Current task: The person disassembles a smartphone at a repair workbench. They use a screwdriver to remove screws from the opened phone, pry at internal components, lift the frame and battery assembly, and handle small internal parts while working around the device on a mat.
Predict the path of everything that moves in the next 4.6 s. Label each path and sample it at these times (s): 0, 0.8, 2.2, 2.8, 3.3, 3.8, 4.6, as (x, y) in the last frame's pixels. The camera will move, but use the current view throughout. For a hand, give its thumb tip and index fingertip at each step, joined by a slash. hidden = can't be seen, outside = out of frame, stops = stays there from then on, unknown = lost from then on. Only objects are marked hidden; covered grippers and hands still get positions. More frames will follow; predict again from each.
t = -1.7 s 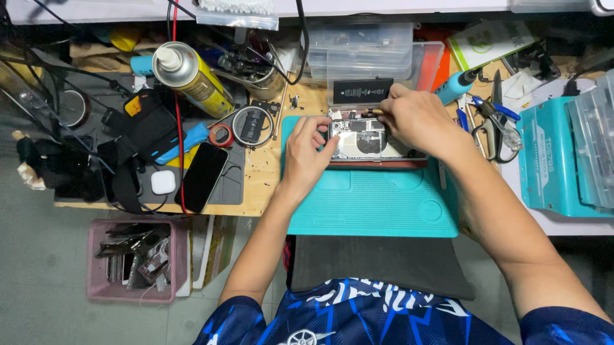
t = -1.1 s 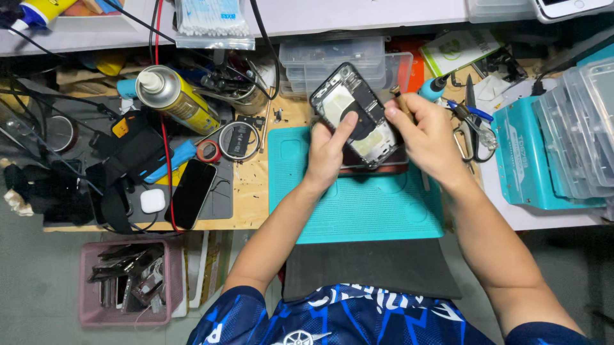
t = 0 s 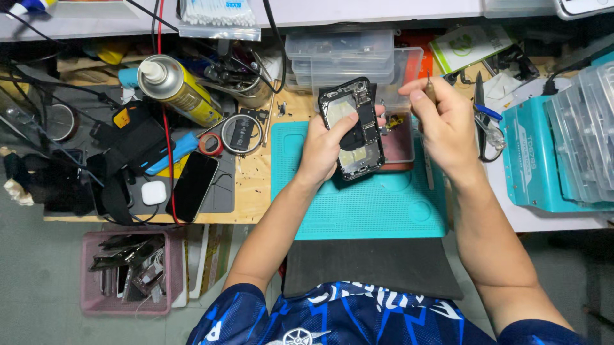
opened smartphone chassis: (351, 128) (307, 131) (348, 122) (359, 120) (366, 122) (370, 128) (361, 126)
brown-handled precision screwdriver: (429, 88) (379, 128) (401, 122) (405, 117) (407, 117) (408, 125) (410, 127)
left hand: (354, 113)/(372, 103) (307, 114)/(320, 101) (362, 132)/(366, 121) (370, 130)/(371, 121) (376, 131)/(378, 120) (378, 136)/(380, 126) (372, 135)/(376, 120)
right hand: (413, 95)/(403, 95) (375, 138)/(385, 127) (376, 131)/(378, 124) (381, 126)/(380, 120) (384, 127)/(383, 125) (385, 135)/(384, 128) (391, 135)/(390, 127)

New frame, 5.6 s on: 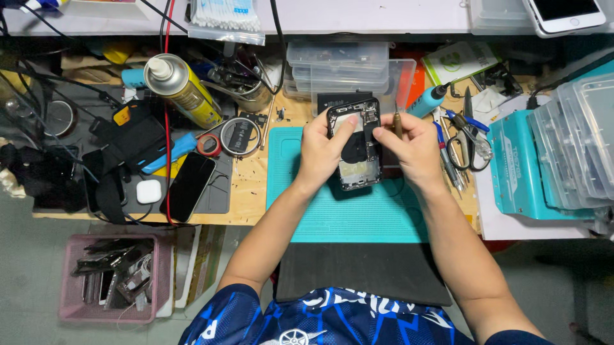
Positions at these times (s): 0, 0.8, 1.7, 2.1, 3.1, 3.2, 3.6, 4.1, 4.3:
opened smartphone chassis: (355, 144) (364, 150) (363, 152) (344, 145) (319, 124) (325, 125) (318, 124) (296, 130) (296, 140)
brown-handled precision screwdriver: (398, 124) (405, 116) (401, 112) (381, 127) (414, 120) (414, 120) (414, 119) (361, 126) (348, 127)
left hand: (354, 119)/(359, 113) (371, 122)/(369, 120) (368, 122)/(366, 121) (340, 118)/(341, 113) (305, 116)/(309, 110) (306, 117)/(314, 110) (310, 120)/(312, 108) (284, 127)/(286, 113) (287, 137)/(288, 122)
right hand: (376, 131)/(376, 121) (380, 123)/(379, 116) (377, 120)/(374, 116) (360, 135)/(359, 131) (402, 121)/(405, 119) (400, 121)/(405, 117) (404, 121)/(407, 117) (352, 139)/(356, 126) (347, 141)/(346, 129)

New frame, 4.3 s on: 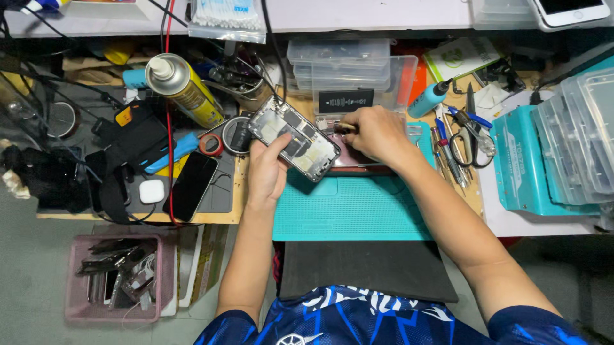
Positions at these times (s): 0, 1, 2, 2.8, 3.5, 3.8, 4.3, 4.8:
opened smartphone chassis: (294, 138) (301, 149) (284, 151) (294, 153) (303, 138) (321, 135) (353, 136) (358, 144)
brown-handled precision screwdriver: (345, 126) (346, 118) (372, 114) (341, 129) (345, 126) (382, 112) (400, 105) (408, 107)
left hand: (285, 136)/(286, 120) (298, 145)/(302, 132) (278, 143)/(281, 130) (289, 146)/(292, 131) (298, 129)/(302, 116) (318, 126)/(323, 114) (350, 126)/(358, 114) (355, 127)/(364, 121)
right hand: (344, 139)/(344, 127) (344, 137)/(351, 123) (362, 123)/(365, 115) (334, 139)/(344, 129) (339, 136)/(353, 130) (370, 119)/(373, 119) (384, 119)/(386, 111) (386, 108)/(389, 100)

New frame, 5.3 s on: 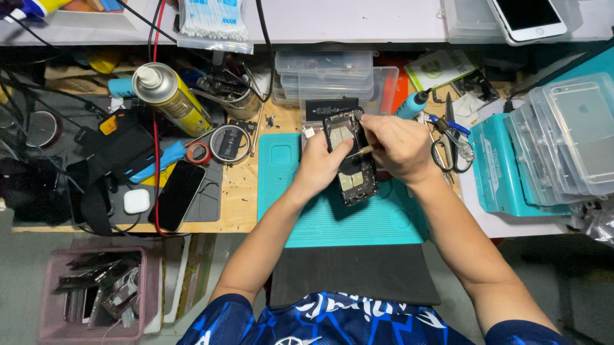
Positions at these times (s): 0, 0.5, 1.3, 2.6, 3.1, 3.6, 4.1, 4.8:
opened smartphone chassis: (350, 157) (350, 159) (346, 162) (340, 168) (339, 168) (342, 168) (338, 168) (348, 160)
brown-handled precision screwdriver: (365, 150) (363, 153) (382, 135) (377, 129) (373, 130) (375, 130) (370, 132) (385, 125)
left hand: (349, 141)/(353, 133) (350, 143)/(351, 137) (348, 137)/(354, 135) (345, 136)/(348, 135) (333, 126)/(337, 127) (345, 140)/(342, 134) (344, 142)/(340, 137) (357, 134)/(350, 133)
right hand: (371, 127)/(368, 120) (370, 129)/(364, 122) (360, 121)/(368, 111) (356, 134)/(355, 129) (354, 140)/(352, 134) (357, 138)/(358, 138) (353, 141)/(354, 141) (368, 135)/(367, 135)

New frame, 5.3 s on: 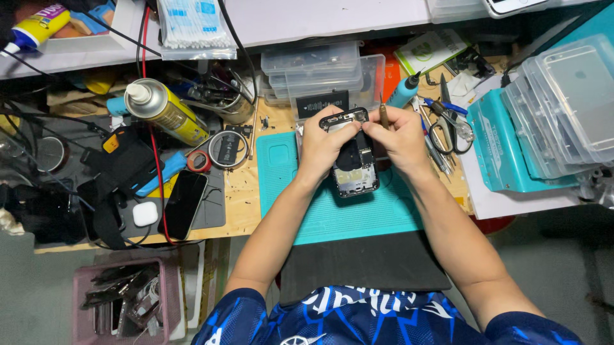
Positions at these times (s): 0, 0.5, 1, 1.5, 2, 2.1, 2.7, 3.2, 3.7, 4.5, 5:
opened smartphone chassis: (350, 152) (351, 155) (350, 150) (353, 154) (349, 153) (348, 154) (347, 153) (342, 156) (296, 149) (254, 146) (254, 145)
brown-handled precision screwdriver: (384, 114) (383, 119) (380, 112) (382, 114) (381, 117) (380, 118) (382, 122) (376, 126) (393, 106) (350, 110) (309, 121)
left hand: (357, 125)/(351, 125) (358, 127)/(352, 126) (355, 123)/(348, 124) (346, 123)/(347, 122) (356, 135)/(349, 126) (357, 134)/(349, 127) (342, 126)/(343, 124) (335, 130)/(333, 132) (277, 120)/(277, 118) (216, 137)/(227, 126) (223, 144)/(232, 133)
right hand: (366, 126)/(365, 126) (365, 127)/(364, 127) (365, 124)/(363, 122) (370, 125)/(361, 122) (364, 129)/(362, 127) (363, 129)/(362, 127) (363, 136)/(363, 129) (356, 140)/(358, 134) (375, 112)/(370, 111) (343, 111)/(347, 111) (311, 128)/(306, 120)

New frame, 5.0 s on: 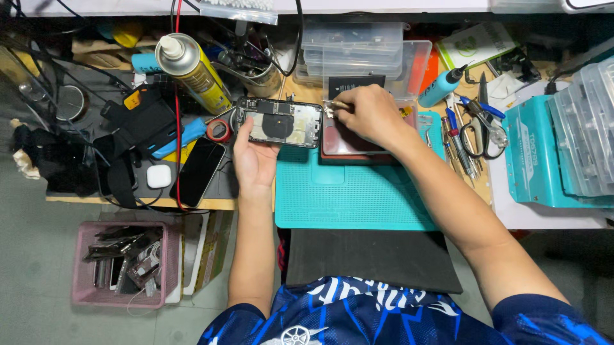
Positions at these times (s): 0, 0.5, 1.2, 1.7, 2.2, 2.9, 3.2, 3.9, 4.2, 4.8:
opened smartphone chassis: (278, 122) (314, 108) (317, 108) (299, 107) (299, 107) (299, 100) (331, 107) (358, 124) (357, 127) (358, 130)
brown-handled precision screwdriver: (339, 104) (420, 103) (431, 99) (417, 105) (373, 109) (403, 105) (434, 90) (413, 102) stops
black flex cable part: hidden hidden hidden hidden hidden (364, 96) (389, 82) (384, 89) (380, 87) (381, 94)
left hand: (247, 116)/(258, 106) (292, 109)/(303, 100) (292, 110)/(303, 99) (276, 110)/(288, 103) (267, 110)/(286, 99) (295, 126)/(285, 102) (323, 137)/(315, 102) (345, 136)/(344, 113) (349, 141)/(347, 117) (349, 141)/(346, 117)
right hand: (340, 112)/(336, 103) (409, 109)/(415, 108) (416, 105)/(424, 112) (402, 116)/(416, 118) (367, 117)/(373, 109) (385, 102)/(398, 100) (411, 93)/(416, 89) (394, 108)/(398, 101) stops

